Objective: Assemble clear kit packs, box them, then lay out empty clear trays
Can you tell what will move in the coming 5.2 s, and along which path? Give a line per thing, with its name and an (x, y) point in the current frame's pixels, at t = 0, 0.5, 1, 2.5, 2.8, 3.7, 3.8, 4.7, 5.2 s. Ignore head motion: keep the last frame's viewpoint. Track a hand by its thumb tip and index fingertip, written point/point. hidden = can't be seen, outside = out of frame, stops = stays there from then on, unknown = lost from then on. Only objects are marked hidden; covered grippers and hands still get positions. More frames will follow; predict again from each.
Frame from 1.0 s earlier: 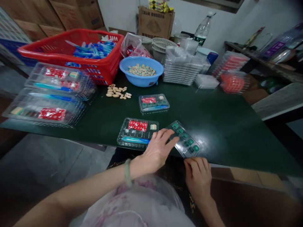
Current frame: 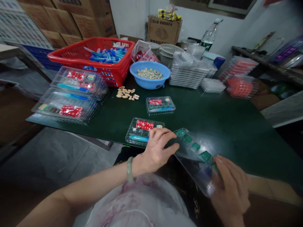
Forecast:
clear kit tray with red packet and blue pen: (144, 132) (144, 132) (146, 135) (156, 109) (161, 102) (157, 117) (158, 119) (157, 130) (157, 133)
clear lid with green squares: (195, 158) (156, 128) (146, 128) (156, 106) (162, 100) (158, 116) (158, 119) (158, 128) (158, 131)
left hand: (172, 145)/(179, 145) (136, 124)/(134, 114) (139, 119)/(136, 118) (150, 122)/(154, 100) (164, 110)/(161, 93) (157, 115)/(153, 114) (157, 118)/(153, 117) (146, 146)/(153, 141) (147, 135)/(147, 127)
right hand: (211, 168)/(213, 160) (180, 138)/(176, 128) (159, 132)/(160, 129) (172, 127)/(172, 123) (174, 120)/(174, 118) (172, 109)/(168, 108) (172, 110)/(168, 109) (172, 120)/(168, 118) (171, 120)/(166, 120)

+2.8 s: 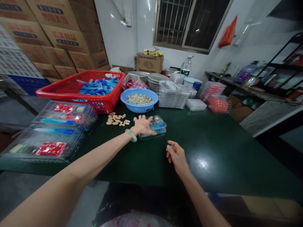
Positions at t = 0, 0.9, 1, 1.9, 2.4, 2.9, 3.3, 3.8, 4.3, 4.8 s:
clear kit tray with red packet and blue pen: (153, 127) (151, 142) (151, 145) (151, 158) (151, 162) (151, 164) (151, 167) (150, 168) (151, 170) (182, 167)
clear lid with green squares: (154, 125) (152, 143) (152, 146) (153, 160) (153, 163) (153, 166) (152, 168) (151, 169) (152, 172) (183, 171)
left hand: (157, 135)/(153, 117) (150, 142)/(146, 140) (150, 146)/(146, 143) (140, 181)/(148, 173) (141, 167)/(140, 157) (136, 177)/(131, 180) (145, 182)/(150, 189) (145, 186)/(146, 188) (141, 192)/(138, 196) (161, 158)/(170, 160)
right hand: (168, 145)/(168, 142) (165, 132)/(161, 130) (165, 134)/(161, 132) (166, 144)/(161, 142) (165, 145)/(160, 145) (164, 146)/(159, 146) (163, 149)/(158, 148) (164, 150)/(159, 148) (167, 156)/(163, 148) (203, 176)/(203, 164)

